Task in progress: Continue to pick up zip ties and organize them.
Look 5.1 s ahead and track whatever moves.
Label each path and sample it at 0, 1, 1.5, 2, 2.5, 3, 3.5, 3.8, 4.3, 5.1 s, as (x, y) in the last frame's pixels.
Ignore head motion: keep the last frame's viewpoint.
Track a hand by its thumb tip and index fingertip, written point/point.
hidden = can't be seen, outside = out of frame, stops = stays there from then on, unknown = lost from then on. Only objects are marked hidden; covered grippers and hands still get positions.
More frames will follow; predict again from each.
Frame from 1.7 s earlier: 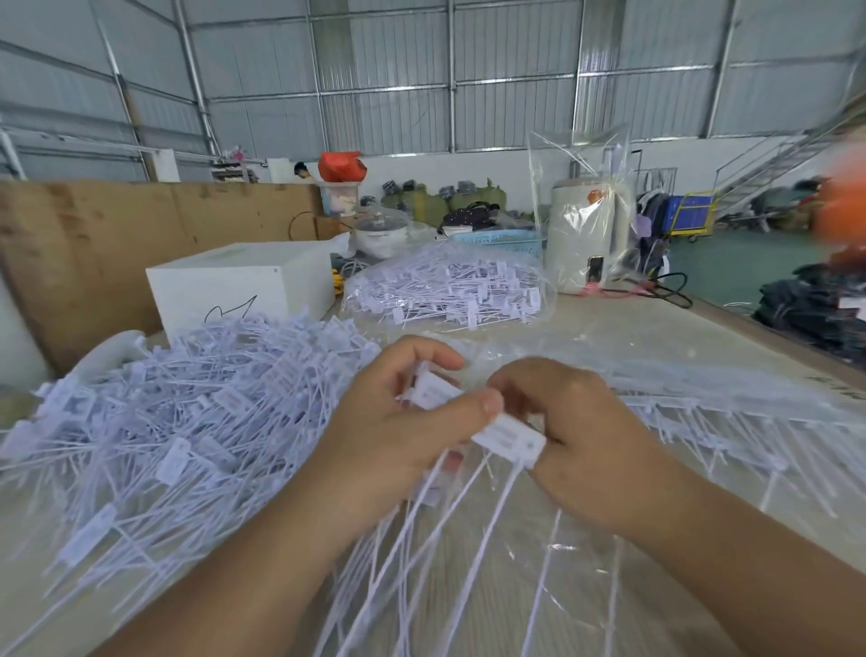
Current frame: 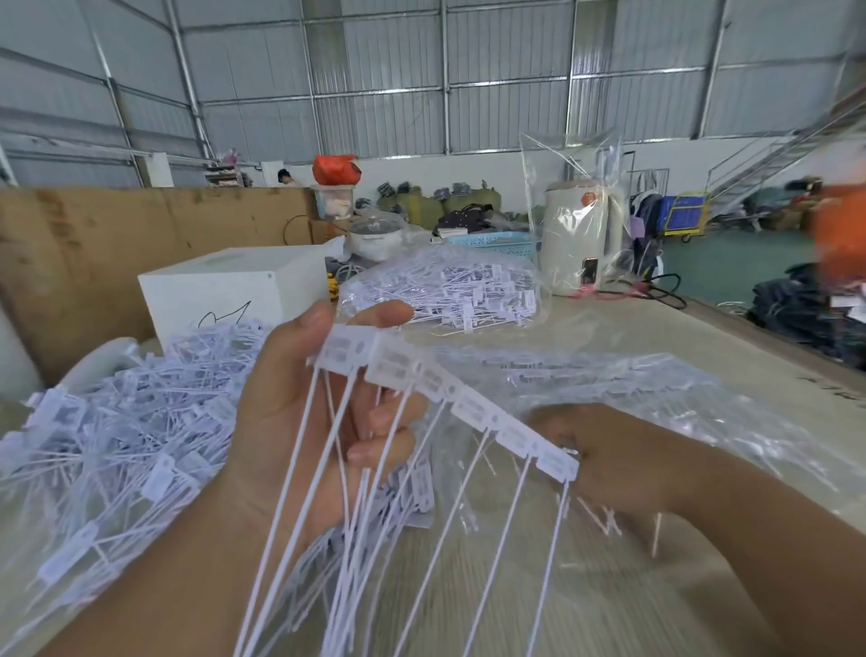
strip of white zip ties: hidden (447, 407) (501, 433) (483, 441) (470, 428) (461, 420) (477, 422) (482, 415) (483, 471) (481, 427)
right hand: (533, 468)/(502, 439) (559, 378)/(577, 393) (520, 357)/(514, 340) (497, 434)/(511, 454) (477, 384)/(515, 442) (478, 373)/(493, 432) (469, 379)/(492, 434) (492, 352)/(499, 391) (458, 410)/(463, 390) (500, 376)/(504, 346)

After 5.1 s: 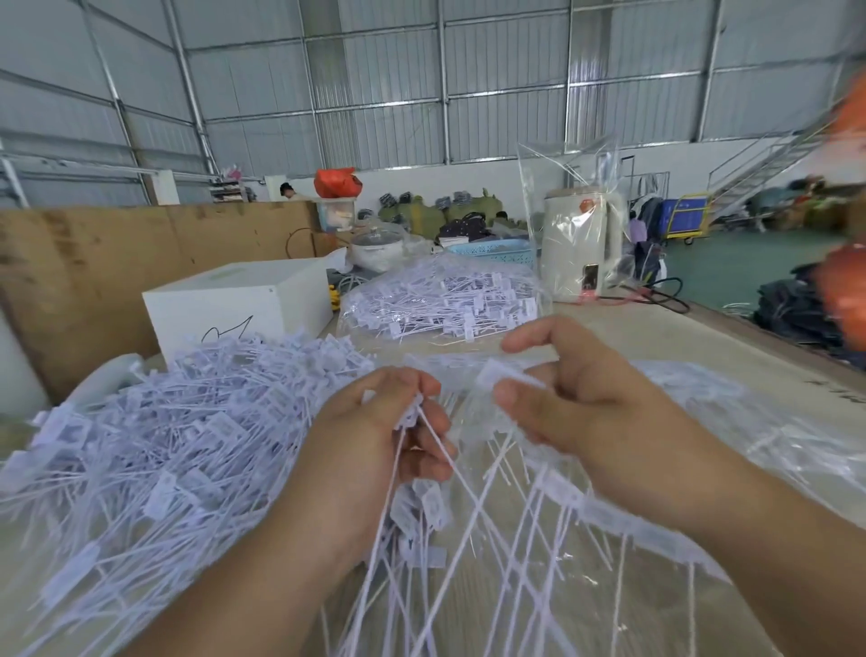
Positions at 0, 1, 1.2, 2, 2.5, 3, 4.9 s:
strip of white zip ties: (480, 440) (447, 442) (435, 438) (446, 466) (448, 460) (421, 453) (420, 466)
left hand: (413, 377)/(438, 394) (482, 403)/(472, 426) (463, 385)/(465, 407) (505, 437)/(490, 442) (487, 417)/(474, 429) (408, 371)/(423, 384) (470, 424)/(424, 445)
right hand: (497, 390)/(501, 359) (457, 430)/(454, 469) (449, 409)/(449, 454) (441, 463)/(447, 367) (467, 445)/(495, 495) (488, 394)/(523, 427) (458, 454)/(499, 474)

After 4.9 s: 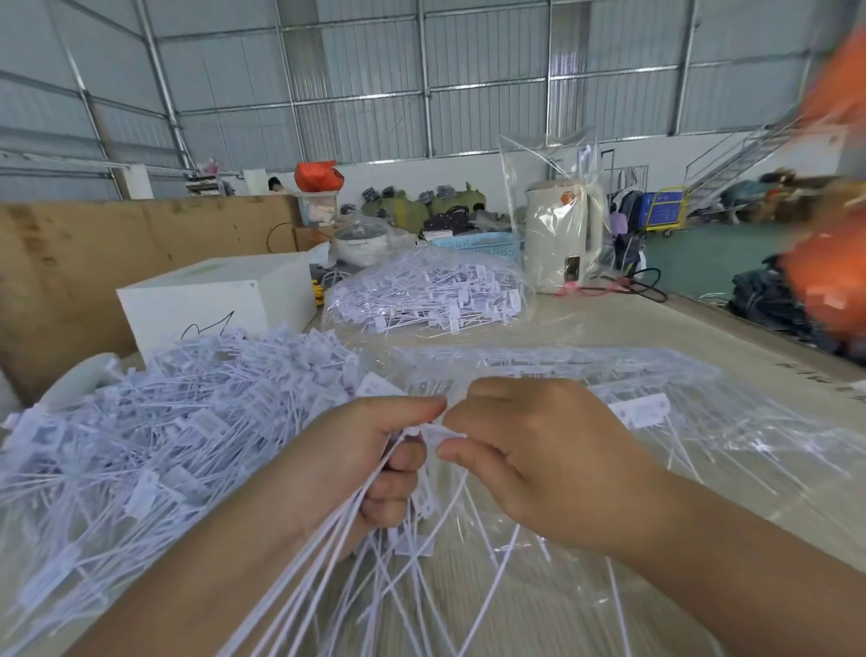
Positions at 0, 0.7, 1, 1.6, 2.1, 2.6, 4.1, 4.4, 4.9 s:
strip of white zip ties: (406, 454) (425, 430) (422, 445) (425, 456) (425, 459) (408, 450) (405, 448) (390, 459) (420, 446)
left hand: (454, 410)/(410, 433) (454, 363)/(452, 397) (472, 395)/(472, 423) (459, 363)/(476, 417) (484, 402)/(479, 449) (446, 392)/(429, 422) (444, 395)/(433, 429) (402, 388)/(391, 417) (478, 395)/(494, 434)
right hand: (443, 440)/(484, 458) (454, 418)/(444, 388) (440, 435)/(428, 395) (454, 426)/(481, 465) (440, 427)/(480, 468) (444, 419)/(457, 442) (442, 423)/(488, 461) (430, 425)/(481, 448) (438, 440)/(432, 410)

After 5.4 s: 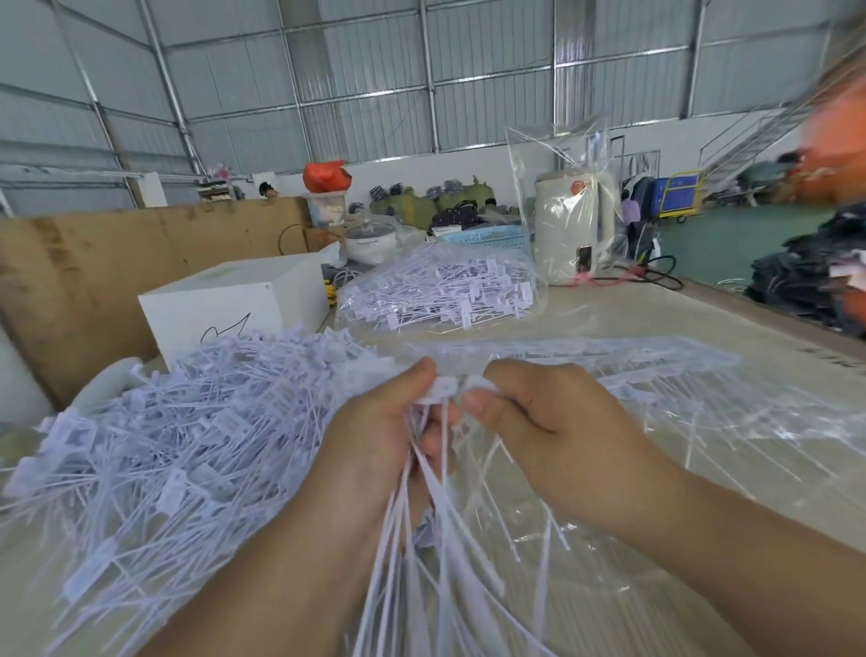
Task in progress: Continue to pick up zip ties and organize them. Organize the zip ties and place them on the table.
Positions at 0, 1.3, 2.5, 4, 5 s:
strip of white zip ties: (419, 440) (421, 435) (388, 429) (377, 477) hidden
flat clear plastic bag of zip ties: (649, 393) (649, 393) (649, 393) (603, 386) (634, 384)
left hand: (433, 360)/(445, 401) (472, 393)/(467, 415) (414, 408)/(404, 394) (407, 416)/(412, 393) (492, 403)/(508, 406)
right hand: (466, 390)/(508, 428) (452, 417)/(485, 463) (434, 525)/(408, 464) (441, 465)/(422, 463) (463, 433)/(498, 425)

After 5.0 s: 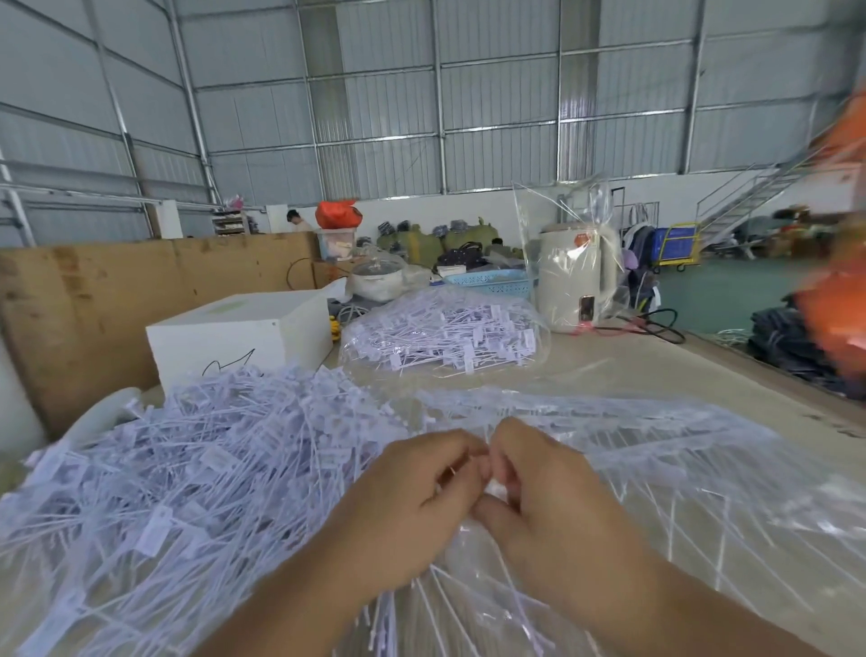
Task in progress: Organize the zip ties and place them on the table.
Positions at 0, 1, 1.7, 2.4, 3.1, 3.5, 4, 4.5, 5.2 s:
strip of white zip ties: (494, 488) (501, 478) (499, 481) (490, 455) (478, 488) (481, 496) (454, 480) (475, 504) (467, 486)
flat clear plastic bag of zip ties: (643, 458) (665, 471) stops
left hand: (497, 468)/(512, 470) (442, 462)/(464, 466) (494, 461)/(487, 489) (418, 437)/(442, 453) (447, 456)/(457, 466) (449, 471)/(464, 475) (419, 434)/(435, 443) (454, 450)/(481, 481) (447, 445)/(459, 454)
right hand: (466, 496)/(502, 492) (511, 468)/(507, 467) (471, 500)/(506, 491) (474, 439)/(512, 468) (472, 500)/(477, 483) (477, 496)/(503, 508) (449, 476)/(490, 493) (467, 509)/(463, 440) (448, 449)/(527, 499)

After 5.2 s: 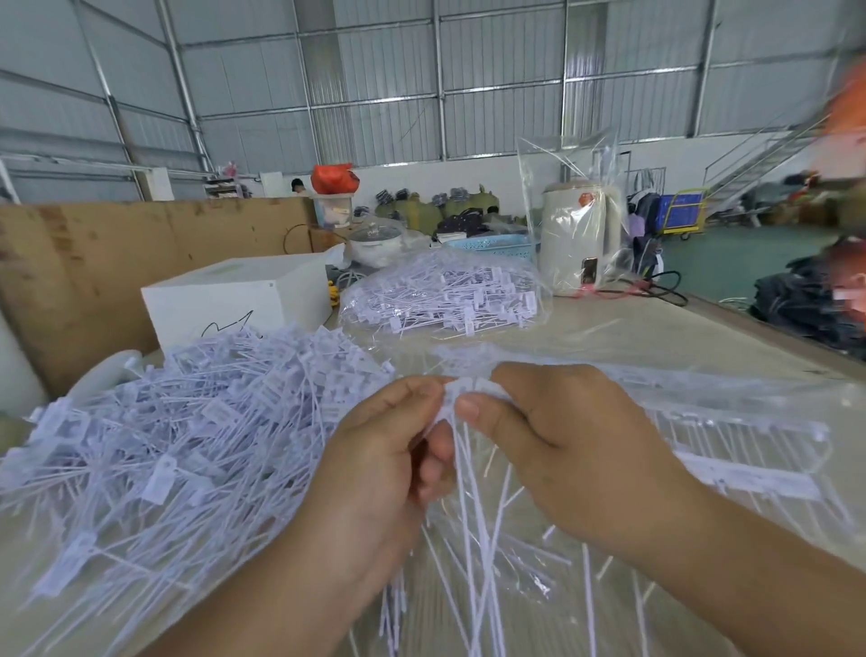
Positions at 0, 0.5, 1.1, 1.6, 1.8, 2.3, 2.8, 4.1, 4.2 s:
strip of white zip ties: (467, 427) (495, 458) (471, 455) (460, 437) (452, 439) (483, 458) (498, 471) (475, 464) (471, 464)
left hand: (446, 389)/(459, 397) (487, 439)/(514, 439) (455, 414)/(475, 429) (452, 383)/(447, 398) (434, 396)/(435, 407) (494, 425)/(482, 416) (472, 463)/(496, 398) (491, 459)/(508, 438) (494, 462)/(504, 432)
right hand: (448, 390)/(527, 438) (469, 453)/(454, 387) (463, 462)/(501, 479) (464, 399)/(530, 442) (530, 303)/(571, 378) (453, 445)/(459, 452) (449, 451)/(457, 484) (424, 471)/(424, 368) (425, 482)/(422, 366)

